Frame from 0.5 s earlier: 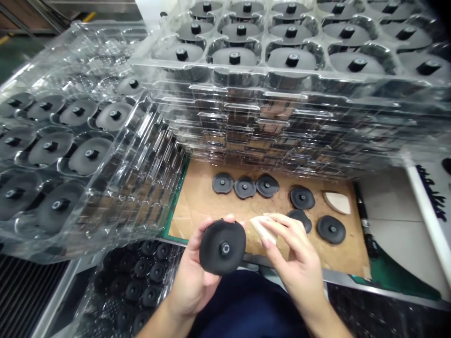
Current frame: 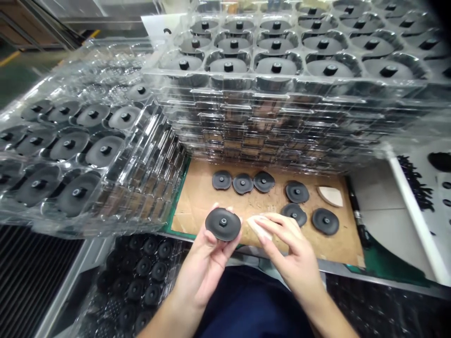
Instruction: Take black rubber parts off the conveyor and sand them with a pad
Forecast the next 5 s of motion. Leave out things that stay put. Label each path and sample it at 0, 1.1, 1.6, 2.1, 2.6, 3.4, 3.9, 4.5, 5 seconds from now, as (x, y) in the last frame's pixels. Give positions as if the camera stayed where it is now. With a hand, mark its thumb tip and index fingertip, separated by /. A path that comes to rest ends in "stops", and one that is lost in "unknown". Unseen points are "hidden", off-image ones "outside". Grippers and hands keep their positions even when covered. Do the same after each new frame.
black rubber disc: (223, 224) (232, 232) (236, 249) (234, 241) (229, 230) (235, 241) (238, 239) (238, 232) (237, 228)
beige wedge sanding pad: (259, 227) (263, 222) (284, 247) (260, 257) (270, 248) (258, 281) (257, 246) (256, 240) (276, 247)
left hand: (212, 226)/(216, 205) (228, 245)/(220, 209) (244, 275)/(223, 219) (234, 264)/(221, 215) (224, 241)/(218, 205) (241, 261)/(222, 215) (245, 259)/(226, 213) (241, 247)/(225, 206) (231, 236)/(230, 205)
right hand: (261, 233)/(253, 220) (265, 237)/(255, 225) (277, 246)/(271, 236) (259, 257)/(248, 246) (268, 244)/(262, 236) (259, 267)/(247, 272) (259, 245)/(244, 242) (267, 249)/(251, 246) (269, 246)/(259, 237)

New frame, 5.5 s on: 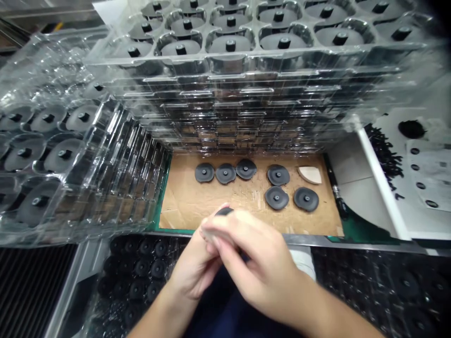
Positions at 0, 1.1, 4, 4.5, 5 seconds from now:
beige wedge sanding pad: (215, 235) (249, 224) hidden (243, 193) (264, 201)
left hand: (231, 236)/(230, 211) (202, 221)/(219, 203) unknown
right hand: (227, 234)/(208, 229) (245, 228)/(242, 215) (237, 224)/(214, 228) (245, 200)/(231, 193) (257, 205)/(249, 185)

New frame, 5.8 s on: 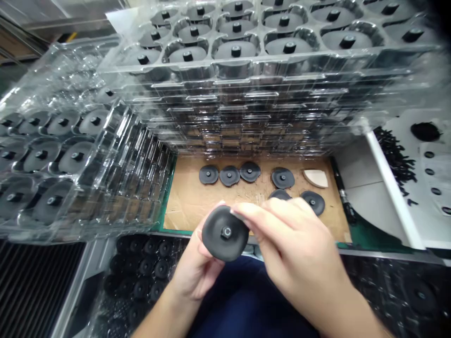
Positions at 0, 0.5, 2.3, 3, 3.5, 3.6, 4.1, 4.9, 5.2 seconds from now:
black rubber disc: (225, 233) (232, 237) (232, 236) (227, 241) (225, 244) (224, 244) (214, 221) (216, 240) (211, 246)
beige wedge sanding pad: (247, 207) (233, 207) (250, 197) (224, 219) (195, 244) (193, 225) (247, 212) (250, 217) (251, 219)
left hand: (226, 241)/(223, 207) (225, 238)/(237, 219) (233, 236)/(242, 218) unknown
right hand: (253, 222)/(233, 216) (245, 212)/(226, 209) (258, 205)/(243, 198) (232, 229)/(209, 233) (220, 223)/(202, 231) (223, 219)/(199, 229) (244, 213)/(236, 204) (249, 243)/(229, 235) (255, 215)/(244, 208)

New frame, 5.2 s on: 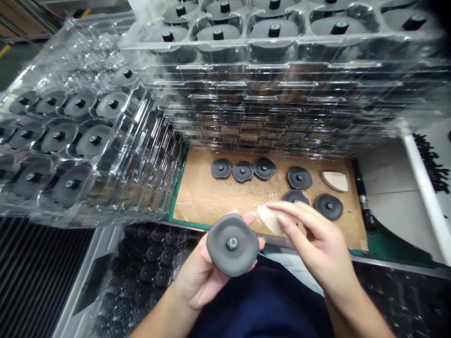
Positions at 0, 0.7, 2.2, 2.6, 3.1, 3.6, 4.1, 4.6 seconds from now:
black rubber disc: (233, 245) (234, 238) (257, 252) (230, 243) (242, 253) (239, 257) (231, 245) (246, 262)
beige wedge sanding pad: (270, 219) (251, 236) hidden (258, 235) (229, 234) (267, 208) (247, 208) (247, 208)
left hand: (213, 248)/(235, 214) (224, 261)/(229, 212) (242, 251)/(259, 222) (213, 252)/(234, 216) (242, 252)/(247, 228) (221, 258)/(240, 222) (203, 238)/(247, 222) (257, 283)/(217, 228)
right hand: (274, 216)/(263, 208) (259, 241)/(239, 231) (275, 237)/(244, 239) (262, 229)/(254, 229) (239, 248)/(222, 237) (273, 208)/(260, 199) (259, 239)/(245, 236) (276, 256)/(271, 246)

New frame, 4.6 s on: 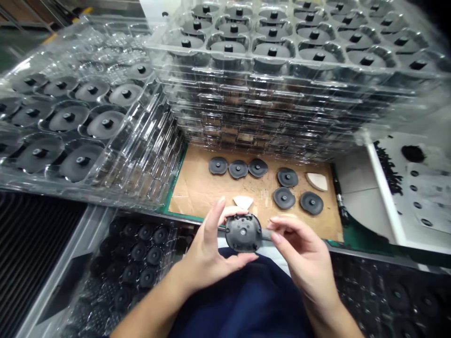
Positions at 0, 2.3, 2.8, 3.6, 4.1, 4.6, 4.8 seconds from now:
beige wedge sanding pad: (243, 202) (243, 202) (243, 202) (243, 202) (240, 200) (240, 186) (237, 197)
black rubber disc: hidden outside outside (264, 234) (215, 188) (212, 190) (205, 191)

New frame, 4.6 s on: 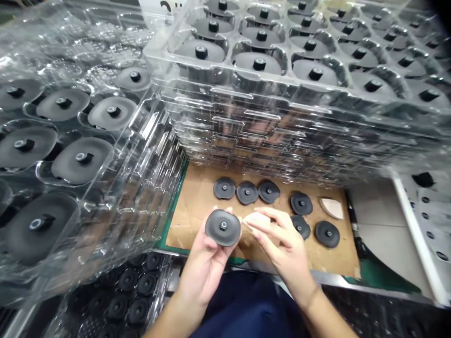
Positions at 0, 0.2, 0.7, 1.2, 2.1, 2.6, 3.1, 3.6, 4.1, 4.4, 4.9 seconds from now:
beige wedge sanding pad: (256, 223) (256, 242) (258, 252) (274, 245) (316, 265) (323, 287) (299, 308) (292, 278) (286, 271) (303, 312) (319, 318)
black rubber disc: (223, 227) (216, 234) (230, 250) (241, 264) (272, 282) (271, 277) (268, 249) (262, 244) (262, 266) (263, 263) (275, 274)
left hand: (216, 235)/(215, 210) (214, 244)/(208, 212) (229, 281)/(219, 233) (242, 290)/(233, 240) (284, 312)/(276, 252) (304, 312)/(280, 245) (283, 268)/(270, 226) (282, 260)/(259, 218) (295, 277)/(274, 238) (299, 287)/(274, 238) (314, 306)/(287, 247)
right hand: (251, 233)/(244, 223) (255, 245)/(247, 236) (258, 273)/(244, 262) (275, 270)/(259, 264) (336, 297)/(329, 290) (332, 296)/(316, 290) (304, 283)/(287, 291) (301, 277)/(288, 262) (308, 288)/(284, 279) (310, 298)/(291, 297) (348, 337)/(321, 327)

